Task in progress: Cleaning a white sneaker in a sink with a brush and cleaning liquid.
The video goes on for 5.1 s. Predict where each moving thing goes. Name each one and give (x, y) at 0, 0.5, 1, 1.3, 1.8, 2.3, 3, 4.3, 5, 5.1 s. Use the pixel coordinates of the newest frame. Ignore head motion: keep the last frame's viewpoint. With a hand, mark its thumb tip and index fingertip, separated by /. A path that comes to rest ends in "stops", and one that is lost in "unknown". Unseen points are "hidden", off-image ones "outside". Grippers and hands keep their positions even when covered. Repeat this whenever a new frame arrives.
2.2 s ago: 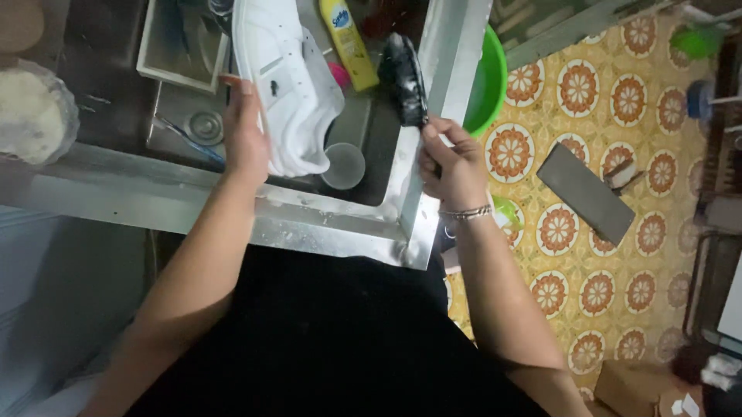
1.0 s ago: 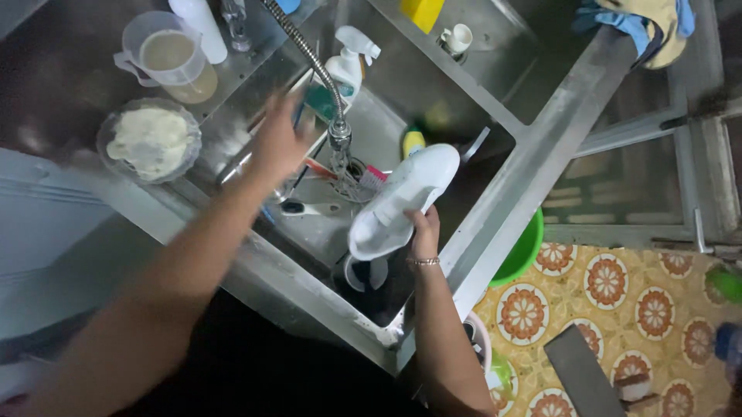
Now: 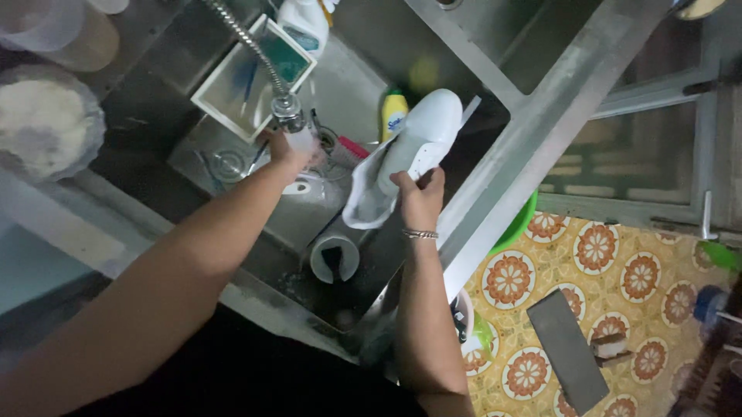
white sneaker: (403, 158) (364, 154) (334, 130) (341, 118) (349, 112) (295, 138) (292, 119) (379, 76) (399, 93) (407, 90)
left hand: (312, 142)/(299, 129) (311, 120)/(308, 126) (297, 117)/(303, 122) (299, 99)/(310, 108) (307, 103)/(312, 104) (270, 123)/(261, 135) (261, 109)/(258, 115) (314, 122)/(309, 122) (323, 139)/(315, 124) (328, 137)/(319, 127)
right hand: (402, 173)/(417, 162) (368, 167)/(379, 159) (343, 145)/(346, 134) (352, 139)/(352, 124) (357, 146)/(362, 118) (311, 150)/(310, 137) (308, 134)/(305, 119) (366, 98)/(398, 83) (383, 105)/(403, 91) (376, 107)/(407, 101)

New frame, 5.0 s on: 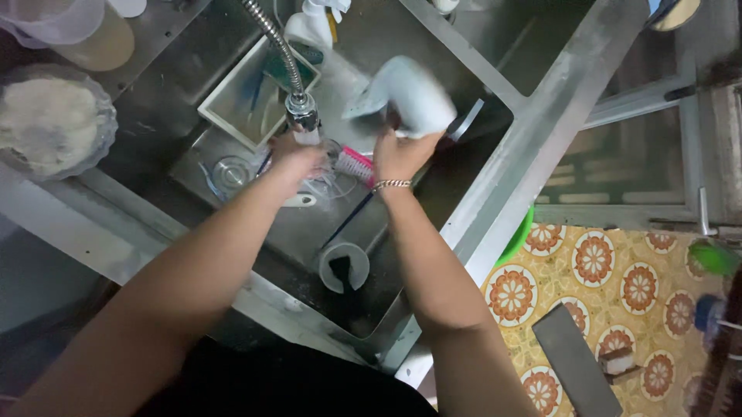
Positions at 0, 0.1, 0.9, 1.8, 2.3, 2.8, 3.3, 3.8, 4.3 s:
white sneaker: (406, 97) (413, 94) (378, 127) (380, 129) (388, 118) (381, 116) (401, 105) (390, 150) (370, 132)
chrome flexible faucet head: (301, 111) (301, 111) (301, 111) (301, 111) (301, 111) (301, 111) (301, 111) (301, 111) (327, 104)
left hand: (328, 149)/(320, 135) (333, 146)/(323, 137) (300, 144)/(301, 138) (323, 162)/(307, 129) (321, 140)/(311, 142) (310, 131)/(313, 139) (342, 142)/(352, 129) (344, 132)/(345, 127) (303, 100)/(317, 113)
right hand: (390, 110)/(411, 95) (382, 113)/(414, 106) (365, 147)/(368, 147) (361, 153)/(369, 147) (373, 145)/(379, 143) (376, 144)/(396, 127) (405, 123)/(438, 108) (378, 154)/(402, 153) (379, 133)/(377, 135)

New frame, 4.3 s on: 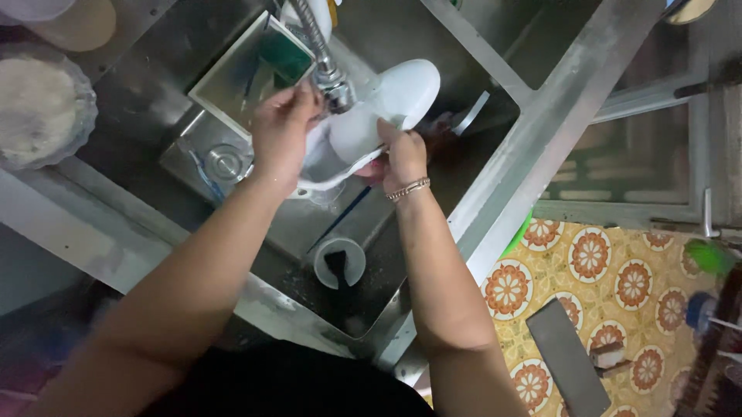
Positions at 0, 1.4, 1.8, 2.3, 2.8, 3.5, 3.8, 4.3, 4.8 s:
white sneaker: (373, 120) (364, 100) (368, 95) (376, 96) (387, 100) (400, 104) (392, 108) (372, 117) (367, 118)
left hand: (307, 84)/(321, 99) (321, 91)/(332, 92) (318, 92)/(329, 95) (314, 92)/(325, 98) stops
right hand: (383, 121)/(380, 123) (385, 109)/(381, 110) (396, 104)/(393, 106) (409, 104)/(401, 106) (422, 102)/(416, 107) (435, 104)/(420, 107) (428, 101)/(415, 107) (402, 106)/(398, 111) (401, 106)/(398, 114)

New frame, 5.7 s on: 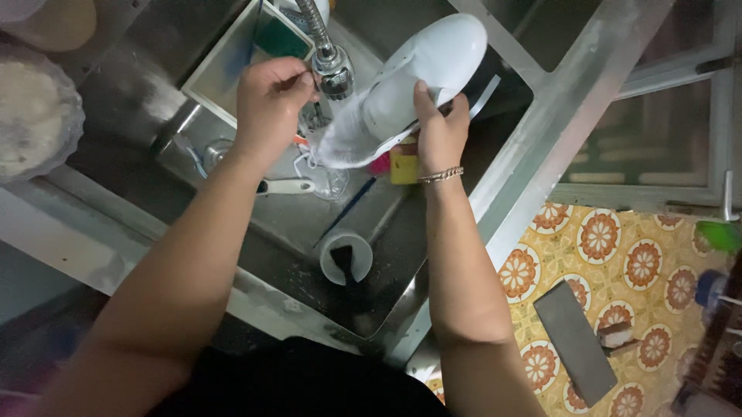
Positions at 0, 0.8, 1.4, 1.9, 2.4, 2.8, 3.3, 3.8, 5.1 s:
white sneaker: (401, 93) (420, 59) (385, 131) (391, 114) stops
white shoelaces: (318, 168) (318, 168) (318, 168) (321, 165) (323, 162) (371, 127) (361, 152) (365, 150) (377, 162)
chrome flexible faucet head: (333, 73) (323, 93) (330, 72) (325, 58) (325, 68) (320, 70) (320, 70) (320, 70) (327, 103)
left hand: (310, 77)/(318, 85) (296, 57)/(313, 78) (343, 81)/(344, 49) (340, 63)/(349, 45) (347, 75)/(348, 53) (344, 140)/(319, 68) (342, 146)/(338, 134) (325, 58)/(303, 38) (314, 110)/(335, 70)
right hand: (418, 88)/(426, 94) (415, 89)/(466, 54) (379, 95)/(397, 79) (357, 87)/(348, 68) (330, 108)/(333, 87) (391, 133)/(394, 129) (401, 162)/(402, 141) (362, 153)/(384, 151) (396, 153)/(385, 144)

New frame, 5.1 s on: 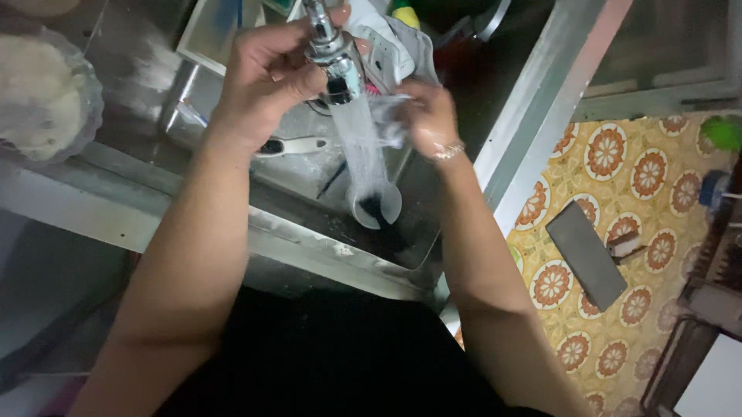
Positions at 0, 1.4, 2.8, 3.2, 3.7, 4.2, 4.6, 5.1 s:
white shoelaces: (388, 119) (456, 223) (405, 182) (490, 195) (507, 167) (471, 188) hidden hidden
chrome flexible faucet head: (336, 67) (341, 65) (343, 43) stops
left hand: (328, 80)/(341, 25) (314, 58)/(320, 52) (352, 89)/(337, 82) (437, 109)/(488, 113) (453, 119)/(488, 118) (435, 106)/(480, 91) (436, 106)/(480, 97) (439, 123)/(482, 108)
right hand: (405, 105)/(392, 96) (478, 190)/(478, 185) (393, 186)/(391, 178) (444, 157)/(448, 144) (461, 150)/(489, 128) (437, 172)/(475, 128) (425, 165)/(447, 115) (426, 161)/(458, 108)

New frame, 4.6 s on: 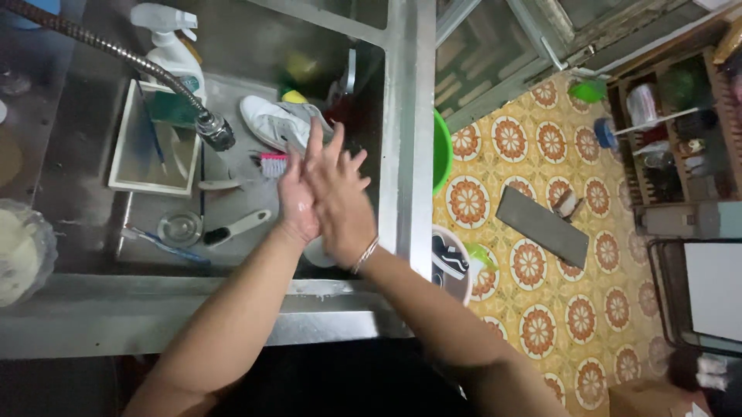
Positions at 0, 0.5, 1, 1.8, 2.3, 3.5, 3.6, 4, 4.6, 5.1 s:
white shoelaces: hidden hidden hidden (337, 193) hidden (359, 200) (355, 204) (341, 216) (324, 230) (320, 197)
left hand: (302, 150)/(338, 131) (308, 161)/(336, 137) (319, 164)/(343, 141) (323, 167)/(353, 153) (310, 168)/(337, 144) (253, 150)/(275, 149) (262, 151)/(281, 153) (261, 148)/(270, 153) (282, 153)/(290, 158) (286, 169)/(328, 146)
right hand: (319, 198)/(313, 153) (315, 195)/(318, 145) (321, 162)/(337, 117) (323, 177)/(330, 129) (313, 186)/(324, 137) (404, 153)/(384, 197) (397, 153)/(380, 196) (322, 254)/(321, 250) (312, 235)/(310, 231) (287, 210)/(286, 162)

